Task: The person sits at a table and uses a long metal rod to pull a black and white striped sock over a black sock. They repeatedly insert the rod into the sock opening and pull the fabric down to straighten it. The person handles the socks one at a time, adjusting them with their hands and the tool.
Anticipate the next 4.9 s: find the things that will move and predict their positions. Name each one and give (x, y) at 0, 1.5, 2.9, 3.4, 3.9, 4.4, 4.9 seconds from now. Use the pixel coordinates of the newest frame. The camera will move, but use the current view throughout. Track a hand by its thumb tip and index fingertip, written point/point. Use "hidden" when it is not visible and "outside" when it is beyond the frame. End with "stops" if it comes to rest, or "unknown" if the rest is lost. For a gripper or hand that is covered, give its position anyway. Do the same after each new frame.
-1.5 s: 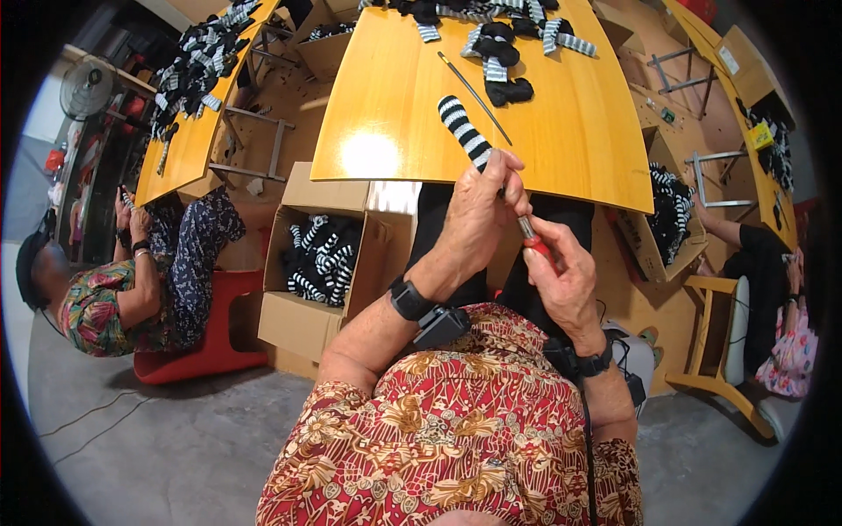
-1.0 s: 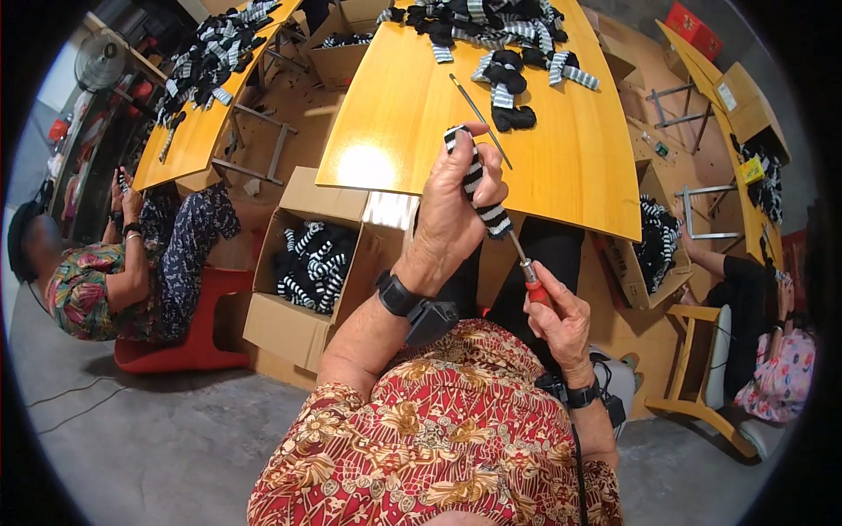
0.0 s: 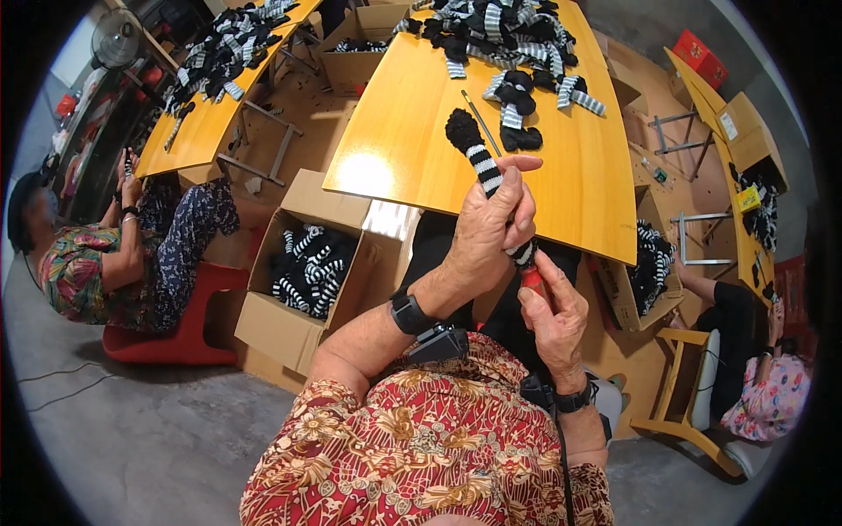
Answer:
black and white striped sock with black foot: (489, 178) (475, 190) (498, 175) (496, 185) (490, 181) (498, 189) (480, 211)
left hand: (504, 165)/(536, 162) (436, 127)/(454, 124) (474, 150)/(477, 151) (462, 136)/(467, 150) (451, 142)/(455, 154) (450, 167)/(452, 153) (436, 179)/(436, 168)
right hand: (526, 294)/(534, 254) (527, 304)/(534, 267) (521, 280)/(532, 246) (526, 283)/(537, 250) (519, 282)/(529, 248) (541, 282)/(546, 252) (549, 300)/(538, 273)

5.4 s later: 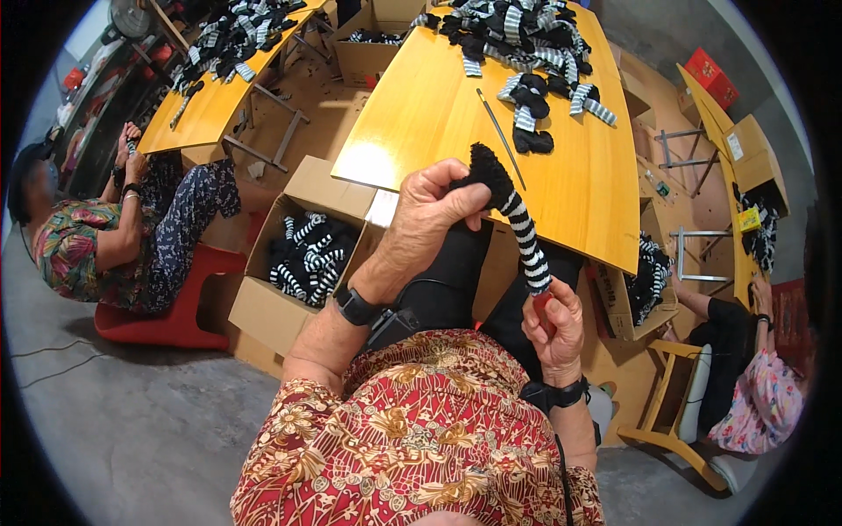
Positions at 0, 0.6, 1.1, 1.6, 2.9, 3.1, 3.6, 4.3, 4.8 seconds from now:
black and white striped sock with black foot: (514, 210) (514, 212) (519, 206) (521, 210) (496, 217) (503, 227) stops
left hand: (480, 187)/(478, 181) (479, 169)/(485, 165) (493, 179)/(497, 172) (504, 188)/(506, 184) (495, 179)/(504, 169) (509, 190)/(513, 186) (504, 181)/(508, 177) (512, 181)/(517, 180) (484, 163)/(493, 162)
right hand: (555, 307)/(550, 279) (557, 306)/(552, 278) (557, 301)/(550, 275) (560, 303)/(554, 278) (538, 311)/(546, 284) (541, 316)/(549, 286) (539, 314)/(546, 283) (535, 304)/(539, 277) (543, 314)/(547, 288)

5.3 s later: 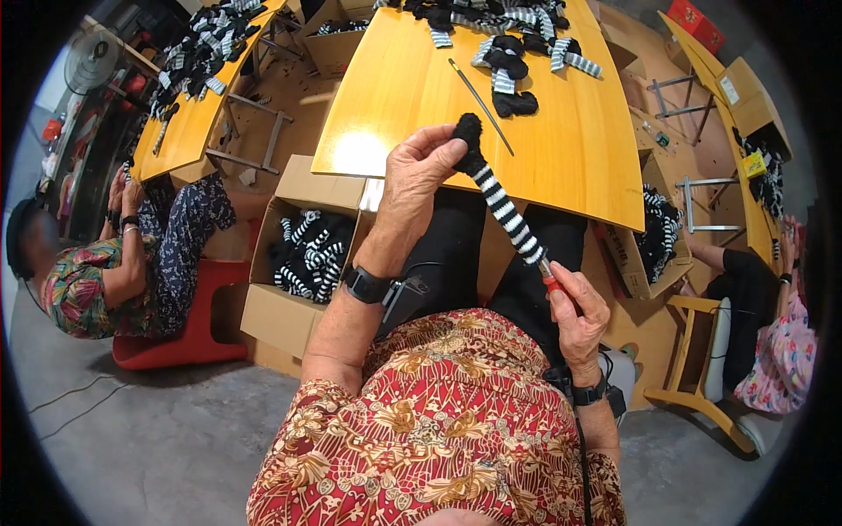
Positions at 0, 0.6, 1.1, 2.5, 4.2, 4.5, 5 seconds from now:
black and white striped sock with black foot: (491, 188) (509, 185) (497, 202) (501, 204) (485, 198) (497, 192) (495, 187)
metal rod tool with red handle: (545, 270) (548, 258) (531, 279) (559, 274) (532, 280) (531, 274) (534, 265)
left hand: (459, 143)/(461, 132) (480, 154)/(480, 149) (467, 156)/(471, 161) (466, 165)/(490, 167) (442, 141)/(469, 125) (454, 149)/(468, 130) (463, 151)/(477, 138)
right hand: (556, 292)/(555, 265) (551, 272)/(556, 245) (535, 291)/(537, 250) (560, 285)/(552, 247) (532, 288)/(530, 253) (531, 285)/(534, 249) (538, 272)/(537, 236)

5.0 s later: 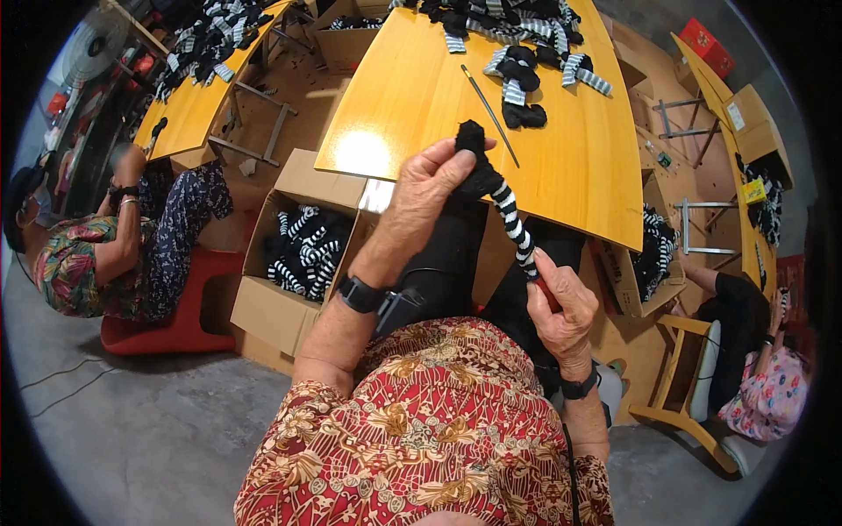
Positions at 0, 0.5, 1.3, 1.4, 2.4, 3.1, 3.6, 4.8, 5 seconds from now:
black and white striped sock with black foot: (503, 197) (511, 198) (491, 196) (492, 195) (508, 191) (498, 219) (501, 223) (489, 230) (497, 217)
metal rod tool with red handle: (534, 277) (530, 277) (521, 283) (521, 282) (540, 272) (546, 307) (539, 306) (544, 308) (537, 296)
left hand: (474, 158)/(488, 146) (483, 159)/(481, 162) (458, 130)/(468, 148) (459, 130)/(470, 148) (462, 140)/(467, 117) (451, 181)/(457, 172) (475, 206)/(486, 190) (475, 202)/(475, 197) (470, 180)/(476, 165)
right hand: (537, 284)/(540, 249) (529, 286)/(537, 250) (523, 292)/(528, 254) (524, 290)/(529, 253) (538, 281)/(541, 244) (550, 317)/(543, 278) (544, 313)/(539, 277) (560, 307)/(533, 282) (545, 305)/(535, 270)

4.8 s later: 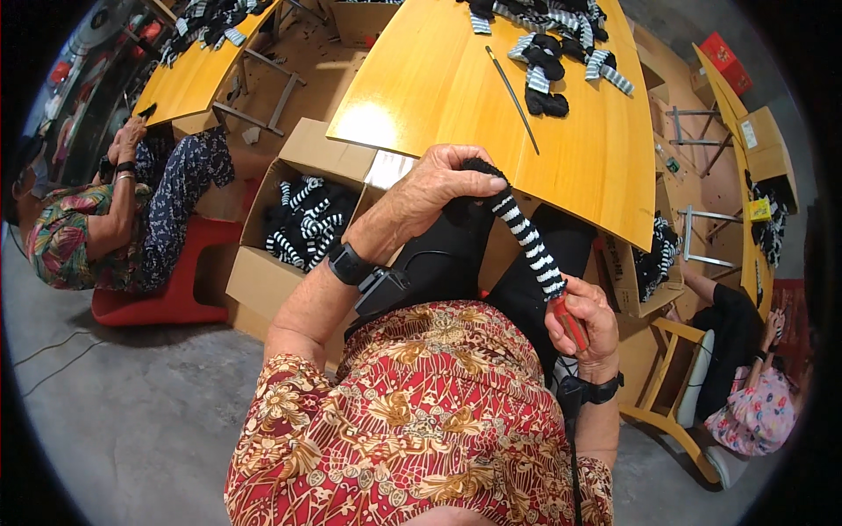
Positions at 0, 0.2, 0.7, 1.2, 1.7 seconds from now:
black and white striped sock with black foot: (512, 214) (520, 202) (503, 186) (525, 184) (522, 179)
metal rod tool with red handle: (556, 299) (551, 286) (539, 278) (553, 272) (552, 267)
left hand: (500, 184)/(500, 179) (497, 160)/(502, 147) (476, 142)/(489, 131) (481, 141)/(487, 135) (482, 146)/(488, 146)
right hand: (573, 299)/(547, 271) (559, 296)/(550, 259) (544, 290)/(549, 251) (555, 280)/(561, 242) (551, 277)/(560, 238)

